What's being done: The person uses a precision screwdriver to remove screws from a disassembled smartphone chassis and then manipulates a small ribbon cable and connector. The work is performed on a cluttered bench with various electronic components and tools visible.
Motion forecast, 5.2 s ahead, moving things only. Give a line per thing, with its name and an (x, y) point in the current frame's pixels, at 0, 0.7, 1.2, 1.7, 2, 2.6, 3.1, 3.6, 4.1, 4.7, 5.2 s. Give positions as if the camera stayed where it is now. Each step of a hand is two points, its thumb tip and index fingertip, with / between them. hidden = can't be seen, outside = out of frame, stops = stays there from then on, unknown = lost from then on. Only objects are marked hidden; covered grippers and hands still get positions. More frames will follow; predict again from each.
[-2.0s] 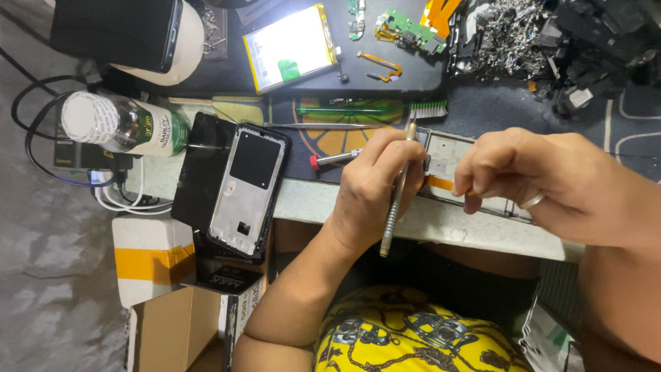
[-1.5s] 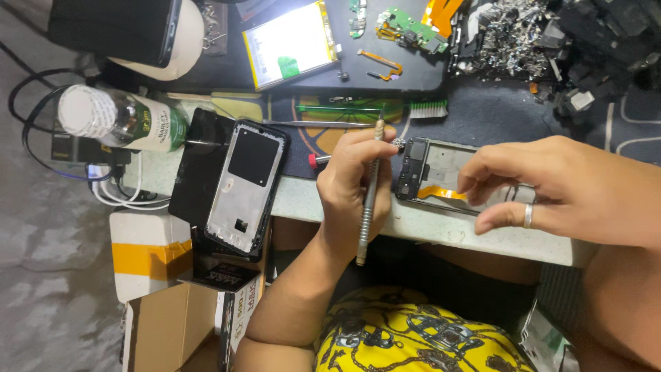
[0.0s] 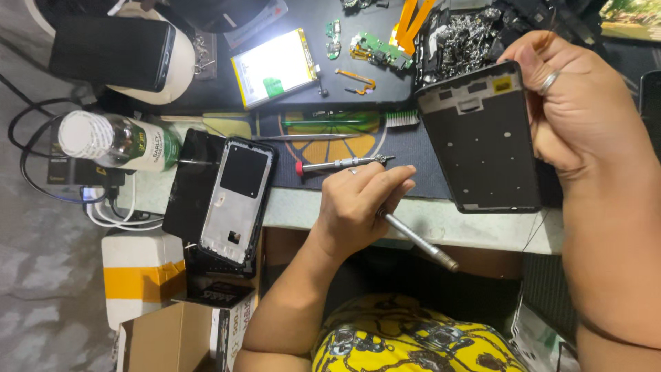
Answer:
smartphone chassis with orange ribbon cable: (481, 139) (471, 157) (459, 170) (457, 177) (450, 181) stops
silver metal craft knife: (405, 230) (379, 241) (312, 232) (346, 187) (325, 157) (323, 152) (296, 144) stops
red-capped precision screwdriver: (344, 163) (344, 163) (344, 163) (344, 163) (344, 163) (344, 163) (327, 174) (374, 136) (375, 127) (377, 124) (381, 125)
left hand: (410, 181)/(411, 168) (388, 177)/(386, 165) (341, 169)/(339, 159) (323, 179)/(335, 161) (329, 169)/(316, 157) (323, 170)/(319, 158) (323, 180)/(333, 168) (388, 147)/(391, 109) (395, 131)/(384, 97) (397, 131)/(388, 95) (401, 129)/(394, 89)
right hand: (526, 44)/(513, 58) (445, 172)/(437, 155) (426, 163)/(428, 155) (416, 188)/(415, 176) (428, 210)/(413, 201) (434, 208)/(418, 200) (435, 205)/(417, 198) (439, 204)/(412, 197) (434, 206)/(409, 194) stops

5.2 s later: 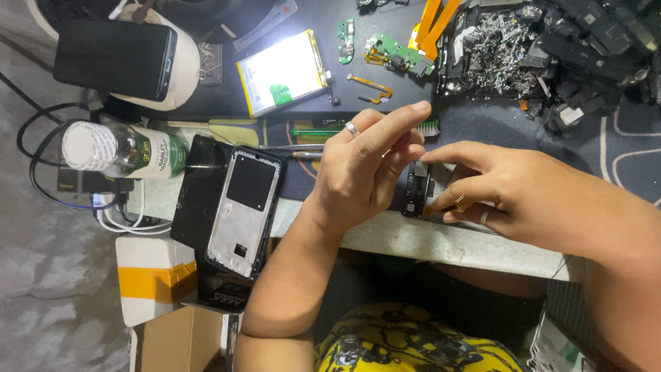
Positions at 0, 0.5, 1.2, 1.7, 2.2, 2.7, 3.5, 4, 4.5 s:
red-capped precision screwdriver: (405, 148) (408, 148) (400, 151) (423, 155) (432, 167) (426, 168) (417, 178) (410, 165) (392, 165)
left hand: (425, 143)/(421, 101) (428, 143)/(424, 101) (407, 138)/(396, 120) (419, 151)/(414, 131) (420, 148)/(413, 131) (420, 151)/(416, 133) (422, 145)/(422, 135) (418, 145)/(413, 132) (414, 145)/(386, 129)
right hand: (457, 221)/(432, 213) (454, 221)/(431, 211) (452, 220)/(430, 211) (456, 220)/(430, 212) (464, 214)/(431, 199) (447, 171)/(438, 152) (440, 166)/(442, 149) (439, 169)/(439, 148) (435, 167)/(428, 148)

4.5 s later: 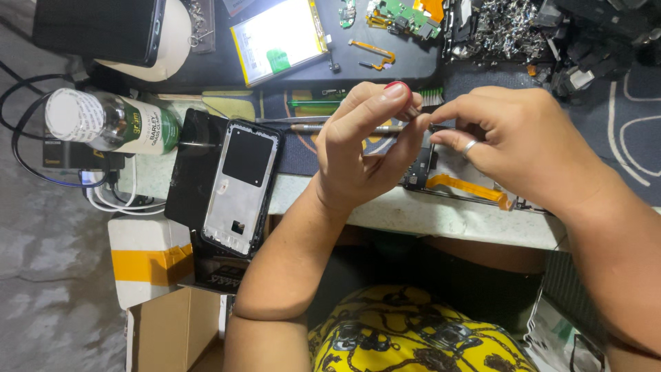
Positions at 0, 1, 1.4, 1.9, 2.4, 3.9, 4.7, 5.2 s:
red-capped precision screwdriver: (411, 109) (429, 102) (437, 109) (440, 113) (433, 113) (439, 112) (412, 100) (407, 110)
left hand: (422, 112)/(394, 90) (431, 118)/(417, 90) (435, 125)/(434, 96) (435, 124)/(432, 101) (448, 120)/(443, 93) (450, 122)/(441, 87) (427, 107)/(390, 72) (419, 115)/(393, 83)
right hand: (443, 140)/(435, 119) (451, 137)/(444, 120) (451, 138)/(443, 117) (447, 139)/(445, 118) (451, 138)/(448, 121) (452, 135)/(453, 120) (448, 128)/(444, 116) (450, 137)/(439, 122)

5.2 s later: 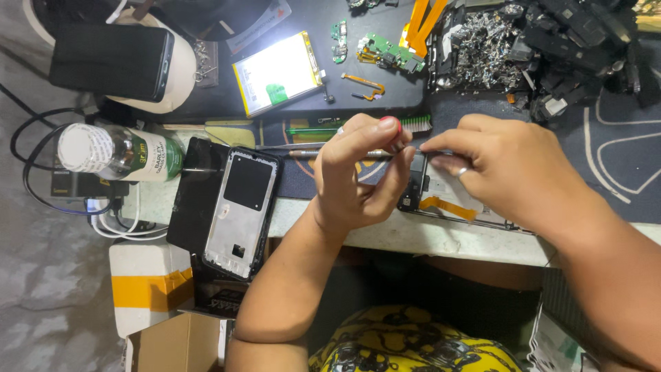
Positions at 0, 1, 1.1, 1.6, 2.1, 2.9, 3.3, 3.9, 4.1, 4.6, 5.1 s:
red-capped precision screwdriver: (398, 141) (411, 145) (413, 146) (427, 152) (426, 147) (433, 146) (427, 150) (429, 147) (425, 143) (404, 135) (403, 133)
left hand: (410, 144)/(384, 118) (421, 153)/(398, 137) (422, 151)/(400, 137) (423, 159)/(425, 138) (426, 158)/(408, 134) (431, 152)/(429, 130) (433, 151)/(429, 134) (426, 149)/(418, 124) (429, 150)/(419, 126) (421, 142)/(378, 113) (420, 138)/(380, 110)
right hand: (441, 161)/(431, 148) (455, 154)/(468, 149) (453, 154)/(468, 148) (453, 156)/(469, 150) (455, 154)/(467, 146) (442, 169)/(443, 150) (442, 170)/(443, 151) (441, 171)/(439, 154) (441, 171)/(439, 152) (436, 170)/(433, 155) (437, 168)/(428, 150)

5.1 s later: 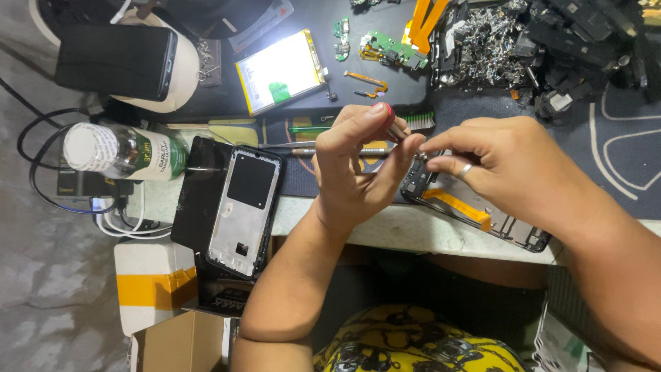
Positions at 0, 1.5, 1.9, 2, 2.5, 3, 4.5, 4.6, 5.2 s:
red-capped precision screwdriver: (399, 131) (421, 131) (425, 131) (428, 133) (425, 124) (399, 131) (423, 127) (425, 131) (424, 137)
left hand: (417, 135)/(375, 108) (430, 143)/(406, 119) (432, 142)/(415, 117) (433, 143)/(420, 119) (433, 132)/(414, 108) (419, 140)/(373, 115) (430, 137)/(409, 118) stops
right hand: (435, 166)/(427, 147) (449, 161)/(442, 134) (446, 163)/(439, 135) (447, 163)/(439, 134) (448, 161)/(441, 134) (442, 166)/(435, 141) (441, 163)/(439, 138) stops

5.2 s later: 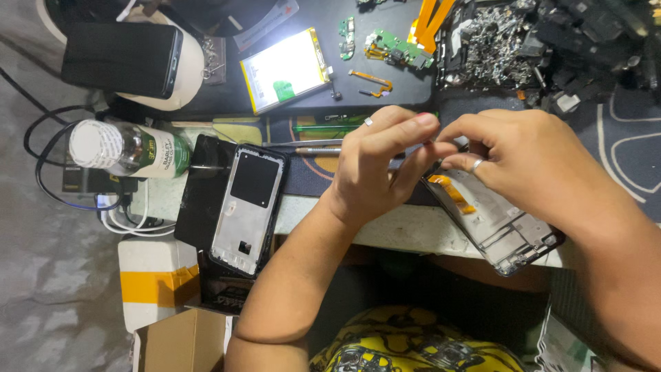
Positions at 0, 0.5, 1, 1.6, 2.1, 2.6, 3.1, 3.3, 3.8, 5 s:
red-capped precision screwdriver: (432, 134) (440, 130) (450, 124) (436, 133) (441, 130) (418, 122) (397, 116) (398, 117) (428, 141) (451, 152)
left hand: (438, 139)/(421, 119) (440, 141)/(433, 118) (441, 137)/(444, 106) (443, 140)/(434, 113) (443, 141)/(437, 116) (432, 129)/(395, 102) (421, 122)/(368, 89) (425, 124)/(372, 90) (448, 153)/(421, 125) (445, 168)/(450, 147)

